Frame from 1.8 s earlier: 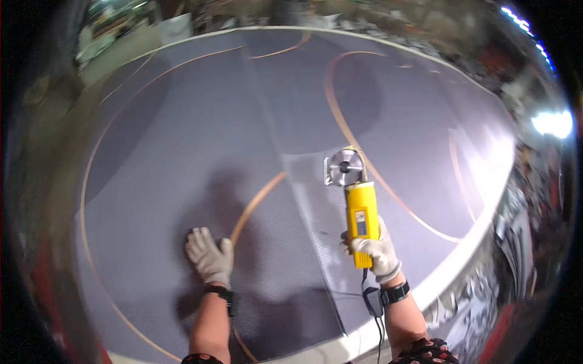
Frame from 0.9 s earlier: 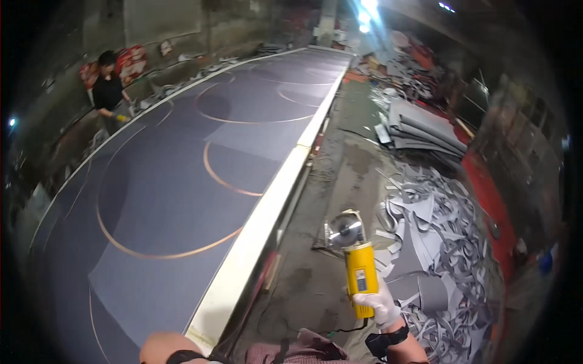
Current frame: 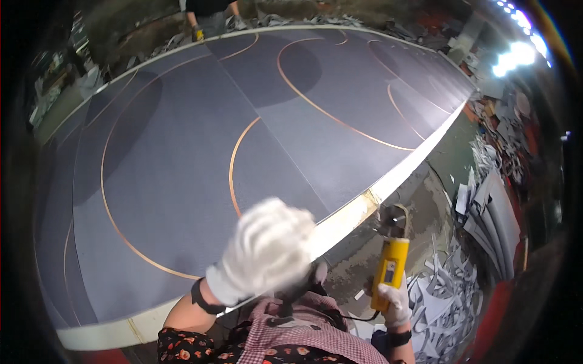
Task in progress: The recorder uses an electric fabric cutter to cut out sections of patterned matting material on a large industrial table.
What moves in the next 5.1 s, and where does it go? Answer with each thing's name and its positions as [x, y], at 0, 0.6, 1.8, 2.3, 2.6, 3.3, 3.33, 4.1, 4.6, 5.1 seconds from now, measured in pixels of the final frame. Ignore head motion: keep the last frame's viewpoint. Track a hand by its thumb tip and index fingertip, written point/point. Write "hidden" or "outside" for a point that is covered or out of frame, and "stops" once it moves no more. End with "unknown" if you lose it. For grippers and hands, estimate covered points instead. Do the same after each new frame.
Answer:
yellow electric rotary cutter: [393, 258] [357, 227] [349, 230] [331, 207] [318, 190] [296, 158] [294, 155] [264, 115] [254, 103] [349, 129]
left hand: [306, 258]/[312, 232] [227, 216]/[207, 213] [224, 211]/[204, 208] [224, 212]/[204, 209] [226, 214]/[206, 211] [223, 191]/[203, 187] [222, 192]/[203, 188] [226, 202]/[206, 196] [232, 203]/[210, 197] [220, 189]/[203, 184]
right hand: [382, 287]/[386, 266] [369, 250]/[366, 228] [355, 252]/[361, 228] [339, 232]/[344, 208] [325, 214]/[330, 193] [303, 180]/[308, 161] [301, 177]/[306, 160] [268, 132]/[273, 120] [253, 114]/[259, 107] [356, 142]/[348, 139]

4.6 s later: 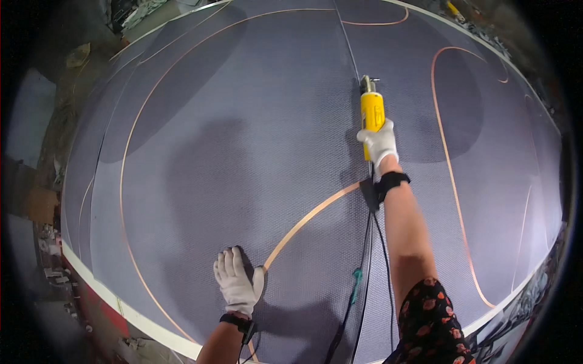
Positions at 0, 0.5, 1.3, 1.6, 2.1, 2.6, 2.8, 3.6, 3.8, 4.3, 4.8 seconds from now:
yellow electric rotary cutter: [372, 113] [462, 304] hidden hidden hidden [523, 283] [518, 287] [516, 286] [517, 283] [523, 262] [526, 233]
left hand: [259, 269]/[232, 249] [253, 239]/[231, 222] [449, 273]/[440, 261] [445, 281]/[438, 273] [454, 274]/[442, 270] [498, 235]/[489, 231] stops
right hand: [361, 134]/[377, 121] [445, 339]/[450, 307] unknown

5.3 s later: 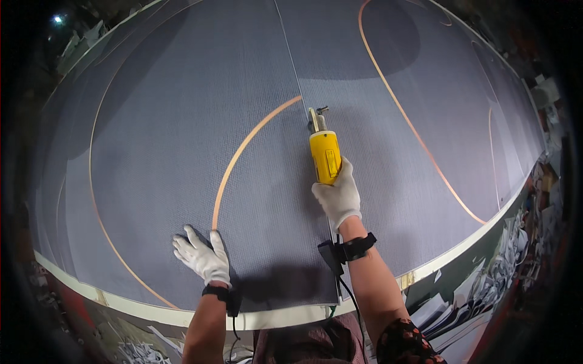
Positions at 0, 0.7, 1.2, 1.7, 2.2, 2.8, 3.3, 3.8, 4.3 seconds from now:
yellow electric rotary cutter: [324, 148] [308, 79] [297, 54] [339, 105] [542, 241] hidden hidden [543, 206] [534, 183]
left hand: [212, 234]/[184, 229] [216, 240]/[186, 237] [218, 251]/[188, 245] [222, 241]/[190, 237] [203, 216]/[179, 214] [416, 219]/[402, 200] [413, 223]/[404, 212] [468, 194]/[466, 186] [498, 215]/[493, 212]
right hand: [319, 188]/[340, 162] [305, 109]/[320, 92] [290, 73]/[305, 63] [338, 127]/[341, 114] [525, 282]/[532, 247] unknown

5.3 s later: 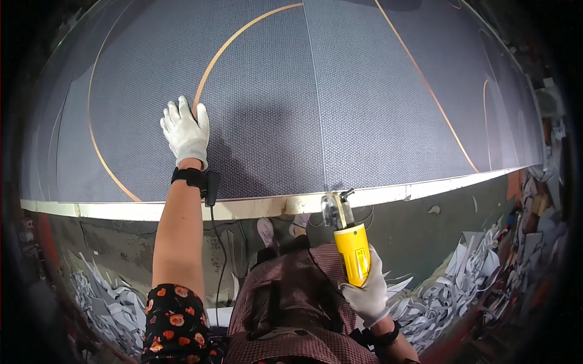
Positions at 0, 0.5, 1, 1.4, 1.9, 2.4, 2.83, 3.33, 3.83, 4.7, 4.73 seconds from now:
yellow electric rotary cutter: [351, 242] [345, 231] [342, 203] [338, 158] [331, 104] [322, 59] [314, 21] outside outside [476, 293] [473, 294]
left hand: [199, 106]/[178, 98] [199, 108]/[178, 100] [199, 110]/[179, 101] [201, 113]/[181, 105] [204, 77]/[183, 72] [205, 83]/[183, 75] [204, 92]/[182, 81] [205, 100]/[183, 88] [213, 93]/[191, 79] [364, 112]/[354, 88] [382, 126]/[376, 101]
right hand: [342, 281]/[370, 245] [334, 270]/[362, 238] [329, 244]/[360, 212] [326, 200]/[355, 172] [323, 145]/[349, 118] [315, 91]/[337, 72] [308, 45]/[328, 33] [304, 13]/[320, 5] outside [462, 303]/[464, 288] [461, 305]/[463, 291]

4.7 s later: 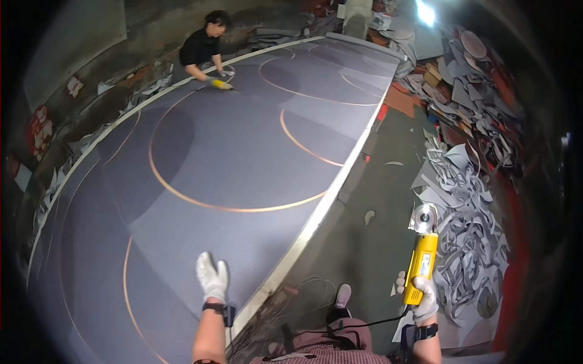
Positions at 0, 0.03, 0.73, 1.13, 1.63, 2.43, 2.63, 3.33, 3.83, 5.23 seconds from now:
yellow electric rotary cutter: [424, 254] [427, 253] [417, 187] [396, 142] [379, 147] [375, 153] [374, 155] [353, 146] [333, 137] [279, 115]
left hand: [216, 263]/[200, 255] [234, 258]/[217, 248] [273, 235]/[251, 236] [283, 210]/[265, 215] [304, 174]/[289, 175] [305, 174]/[290, 173] unknown
right hand: [415, 281]/[412, 264] [422, 278]/[418, 262] [425, 194]/[414, 202] [404, 148]/[396, 153] [393, 153]/[385, 148] [389, 158]/[380, 148] [387, 161]/[380, 151] [367, 153]/[360, 144] [346, 144]/[341, 136] [289, 123]/[286, 115]

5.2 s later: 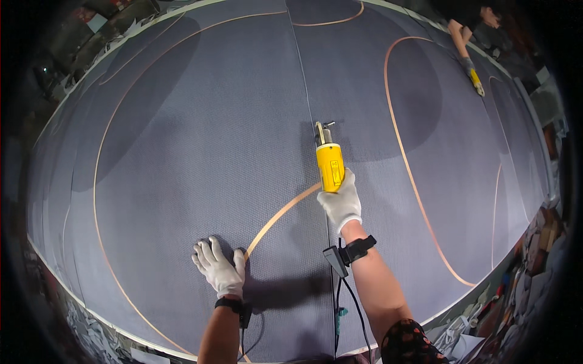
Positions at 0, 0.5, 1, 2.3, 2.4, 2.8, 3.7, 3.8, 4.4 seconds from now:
yellow electric rotary cutter: [329, 159] [321, 114] [381, 207] [499, 314] [500, 310] [507, 284] [502, 267] [502, 266] [503, 251]
left hand: [236, 254]/[211, 239] [240, 254]/[214, 239] [239, 243]/[213, 230] [435, 259]/[427, 249] [434, 260]/[425, 250] [443, 251]/[432, 252] unknown
right hand: [325, 196]/[344, 169] [316, 143]/[333, 124] [378, 240]/[381, 219] [493, 327]/[493, 318] [495, 323]/[495, 315] [504, 298]/[505, 286] [502, 283]/[506, 268] [502, 282]/[506, 267] [503, 267]/[508, 253]

